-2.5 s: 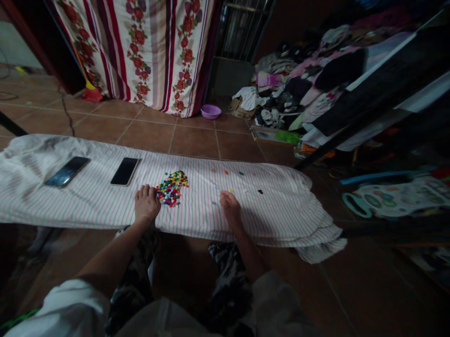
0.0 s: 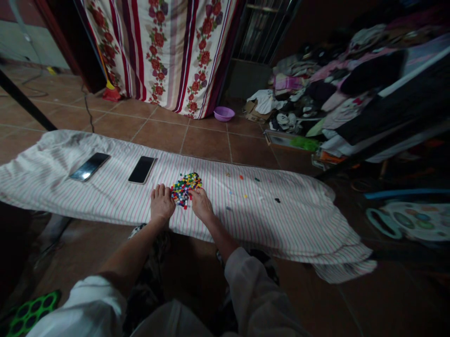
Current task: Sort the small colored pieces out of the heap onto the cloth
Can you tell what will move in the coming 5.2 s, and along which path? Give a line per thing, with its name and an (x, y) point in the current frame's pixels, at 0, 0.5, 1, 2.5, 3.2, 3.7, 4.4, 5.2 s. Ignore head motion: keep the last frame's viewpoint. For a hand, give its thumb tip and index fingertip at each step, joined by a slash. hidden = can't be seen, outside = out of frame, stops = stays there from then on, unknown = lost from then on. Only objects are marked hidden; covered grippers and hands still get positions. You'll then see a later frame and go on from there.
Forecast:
small dark blue piece: hidden hidden hidden hidden (203, 197) (249, 213) stops
right hand: (194, 198)/(188, 191) (191, 194)/(187, 190) (189, 193)/(185, 191) (186, 193)/(185, 192) (203, 199)/(203, 198) (250, 214)/(248, 210) (253, 217)/(250, 211) (260, 237)/(256, 230)

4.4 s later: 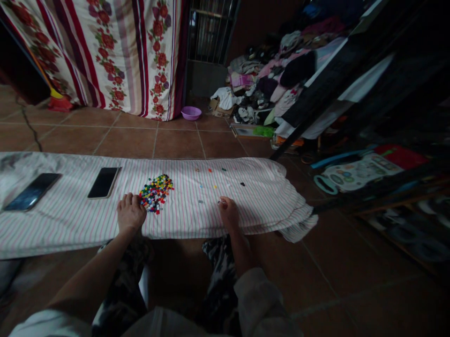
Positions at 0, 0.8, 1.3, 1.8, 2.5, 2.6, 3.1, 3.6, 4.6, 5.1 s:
right hand: (223, 204)/(220, 199) (229, 220)/(226, 215) (211, 229)/(206, 224) (168, 210)/(162, 206) (156, 201)/(153, 198) (159, 198)/(156, 195) (159, 201)/(153, 199) (152, 206)/(148, 205) (158, 197)/(154, 197) (161, 199)/(158, 196)

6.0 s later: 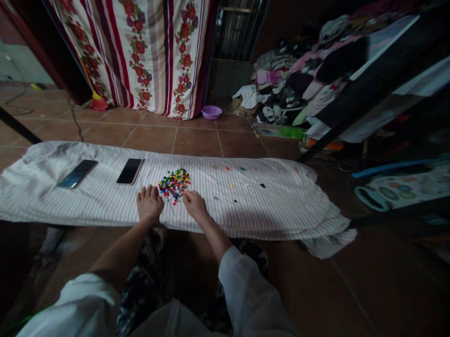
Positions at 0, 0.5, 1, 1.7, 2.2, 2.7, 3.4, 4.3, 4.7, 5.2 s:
small dark brown piece: hidden (178, 194) (194, 195) (200, 203) (201, 200) (243, 197) (250, 202) stops
right hand: (184, 197)/(180, 194) (179, 196)/(176, 193) (194, 199)/(193, 195) (200, 206)/(198, 203) (200, 204)/(199, 201) (247, 202)/(244, 198) (253, 206)/(250, 201) (234, 202)/(232, 198) (195, 199)/(191, 195) (194, 191)/(189, 187)

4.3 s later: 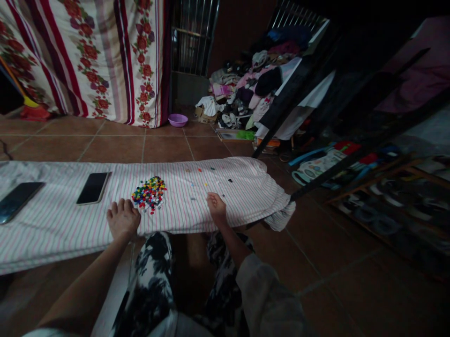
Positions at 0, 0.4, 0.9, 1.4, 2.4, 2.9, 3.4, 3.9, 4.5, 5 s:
small gray piece: hidden hidden hidden hidden (162, 198) (170, 198) (195, 198) stops
left hand: (133, 208)/(130, 203) (133, 208)/(131, 199) (135, 205)/(129, 197) (150, 200)/(151, 194) (149, 207)/(149, 199) (149, 208)/(150, 200) (149, 208)/(150, 203) (149, 208)/(150, 203) (146, 205)/(146, 198) (147, 206)/(148, 199)
right hand: (209, 199)/(206, 195) (173, 204)/(168, 200) (170, 196)/(165, 193) (171, 197)/(165, 195) (163, 200)/(161, 198) (171, 200)/(169, 198) (196, 200)/(193, 198) (198, 201)/(194, 197) (165, 208)/(162, 207) (160, 210)/(158, 208)

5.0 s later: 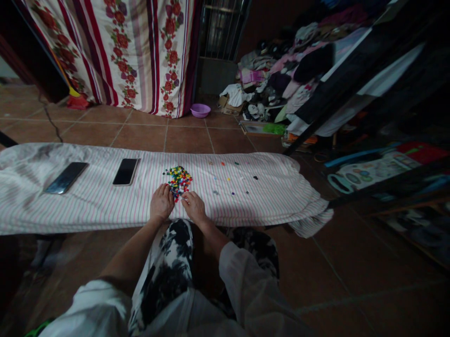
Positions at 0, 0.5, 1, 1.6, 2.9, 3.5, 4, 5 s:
small gray piece: (182, 196) (187, 193) (218, 193) stops
right hand: (183, 200)/(181, 198) (190, 199)/(186, 195) (220, 197)/(217, 192) (219, 197)/(215, 190) (181, 182)/(178, 182) stops

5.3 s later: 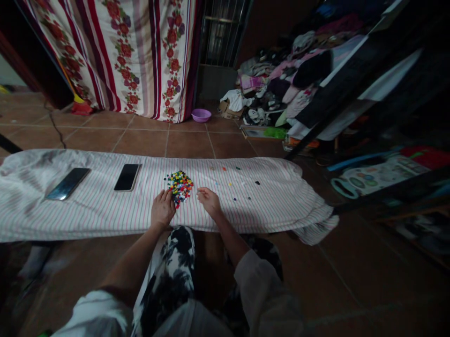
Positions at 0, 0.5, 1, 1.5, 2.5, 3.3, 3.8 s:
small gray piece: (198, 190) (219, 199) stops
small tan piece: hidden hidden hidden hidden hidden (185, 186) (212, 169)
right hand: (200, 193)/(196, 191) (222, 203)/(218, 200) (223, 201)/(221, 197) (192, 197)/(188, 195) (184, 194)/(181, 194) (186, 190)/(184, 188) (213, 174)/(208, 173)

